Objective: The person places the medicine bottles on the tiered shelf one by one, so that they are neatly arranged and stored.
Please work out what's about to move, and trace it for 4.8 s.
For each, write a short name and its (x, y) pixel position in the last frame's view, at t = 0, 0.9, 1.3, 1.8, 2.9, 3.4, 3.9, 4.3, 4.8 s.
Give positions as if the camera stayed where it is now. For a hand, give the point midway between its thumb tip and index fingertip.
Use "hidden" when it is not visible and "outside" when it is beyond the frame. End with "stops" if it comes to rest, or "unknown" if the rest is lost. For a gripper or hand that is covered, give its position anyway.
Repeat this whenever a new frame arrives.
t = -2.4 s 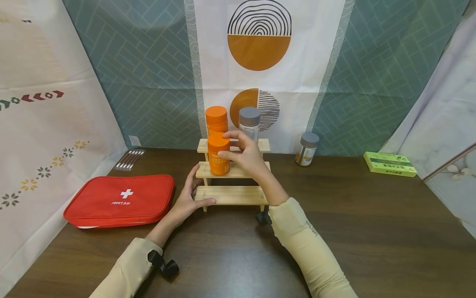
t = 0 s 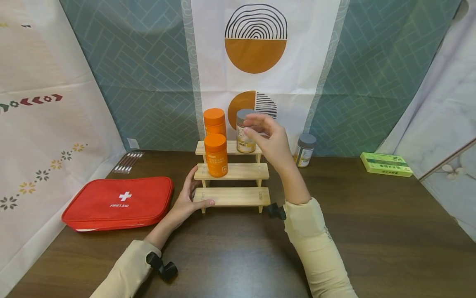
right hand: (243, 123) (282, 115) (304, 116) (313, 124) (307, 137) stops

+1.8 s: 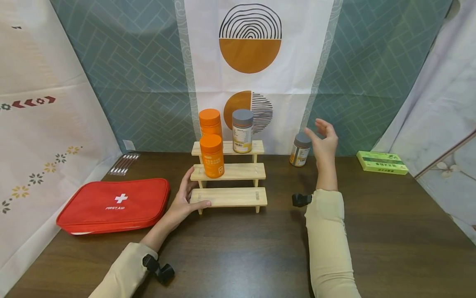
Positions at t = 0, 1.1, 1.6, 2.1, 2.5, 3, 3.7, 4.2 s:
gray-capped medicine bottle: (300, 149) (302, 150) (301, 150) (300, 149) (300, 150) (301, 148) (305, 136) (303, 130)
right hand: (309, 124) (303, 137) (302, 137) (301, 139) (301, 139) (302, 138) (307, 124) (306, 117)

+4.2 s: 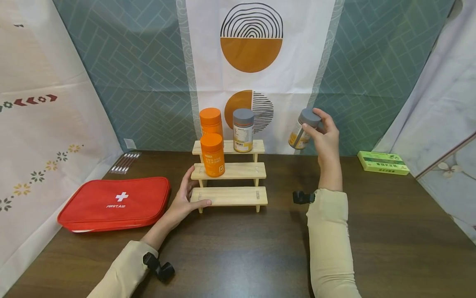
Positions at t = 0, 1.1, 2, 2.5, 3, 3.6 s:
gray-capped medicine bottle: (304, 129) (268, 141) (251, 154) stops
right hand: (307, 116) (268, 127) (250, 145) (248, 145) (249, 145) (274, 135)

